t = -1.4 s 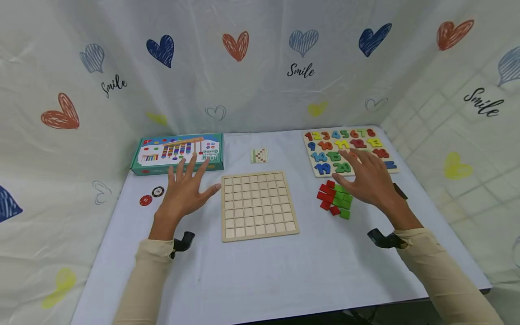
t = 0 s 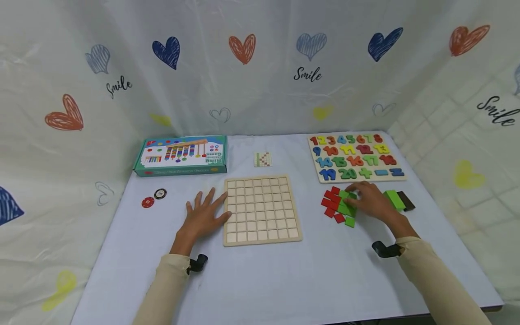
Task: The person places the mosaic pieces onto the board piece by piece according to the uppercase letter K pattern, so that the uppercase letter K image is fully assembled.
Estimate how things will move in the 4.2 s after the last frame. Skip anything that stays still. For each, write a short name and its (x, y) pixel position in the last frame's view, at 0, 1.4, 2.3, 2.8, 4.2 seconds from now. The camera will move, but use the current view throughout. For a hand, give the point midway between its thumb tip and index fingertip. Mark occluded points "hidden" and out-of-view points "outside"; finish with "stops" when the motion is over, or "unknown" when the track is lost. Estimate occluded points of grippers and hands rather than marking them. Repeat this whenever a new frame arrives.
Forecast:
green square tile: (344, 194) (240, 183) stops
right hand: (353, 197) (247, 181) (282, 182) (355, 195) (359, 199)

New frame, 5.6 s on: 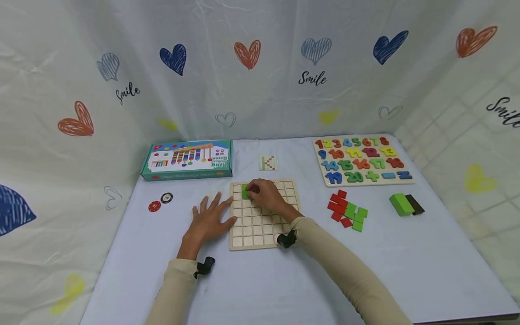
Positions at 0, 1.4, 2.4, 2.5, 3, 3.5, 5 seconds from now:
green square tile: (351, 207) hidden (353, 206) (352, 206) (353, 204) (330, 190) (246, 203)
right hand: (252, 193) (337, 195) (355, 208) (355, 208) (358, 205) (337, 189) (253, 204)

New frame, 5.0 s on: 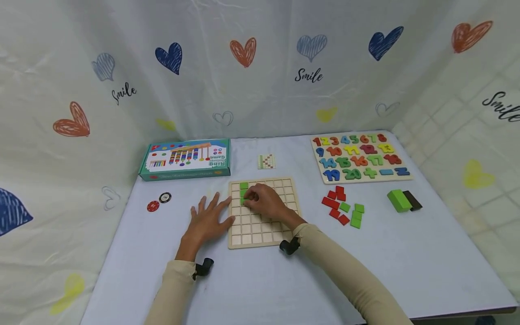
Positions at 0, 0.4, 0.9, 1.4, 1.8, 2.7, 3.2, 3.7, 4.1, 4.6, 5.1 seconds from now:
green square tile: (359, 209) (359, 209) (359, 209) (359, 209) (358, 208) (360, 208) (360, 203) (284, 192) (246, 207) stops
right hand: (251, 202) (261, 196) (337, 191) (363, 215) (363, 213) (365, 211) (367, 203) (293, 193) (254, 206) (251, 209) (251, 212)

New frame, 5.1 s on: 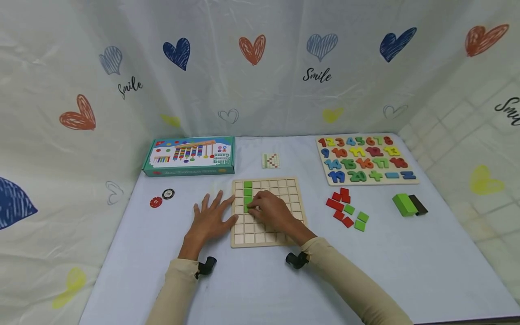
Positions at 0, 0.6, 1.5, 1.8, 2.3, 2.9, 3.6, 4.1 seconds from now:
green square tile: (349, 209) (349, 209) (349, 209) (349, 208) (350, 208) (351, 208) (284, 199) (248, 217)
right hand: (255, 211) (253, 211) (354, 210) (357, 213) (357, 212) (359, 212) (294, 200) (256, 217)

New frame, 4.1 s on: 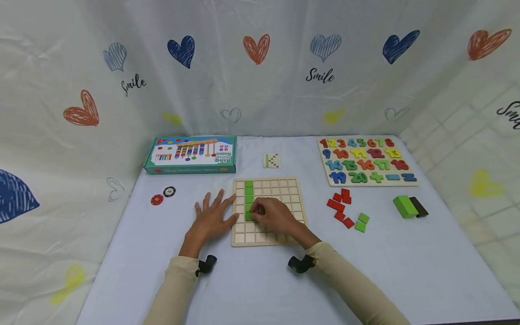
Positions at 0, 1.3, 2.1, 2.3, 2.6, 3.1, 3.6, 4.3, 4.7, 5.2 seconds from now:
green square tile: (363, 218) (363, 218) (365, 217) (364, 215) (364, 214) (364, 212) (339, 201) (249, 227) stops
right hand: (258, 216) (305, 211) (370, 223) (370, 221) (370, 220) (373, 213) (347, 201) (259, 227) (257, 230) (261, 230)

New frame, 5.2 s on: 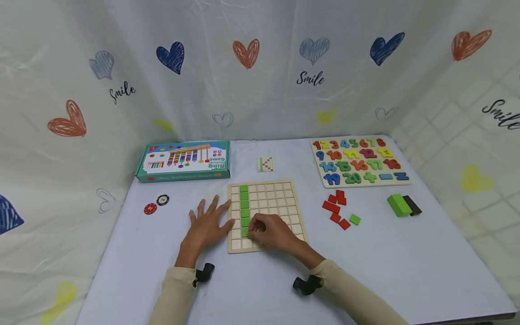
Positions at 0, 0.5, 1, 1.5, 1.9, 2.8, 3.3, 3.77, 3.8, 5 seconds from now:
green square tile: (355, 219) (355, 219) (354, 218) (354, 218) (355, 217) (303, 217) (245, 239) stops
right hand: (257, 235) (327, 215) (361, 219) (362, 220) (362, 220) (312, 219) (255, 239) (254, 240) (254, 241) (300, 211)

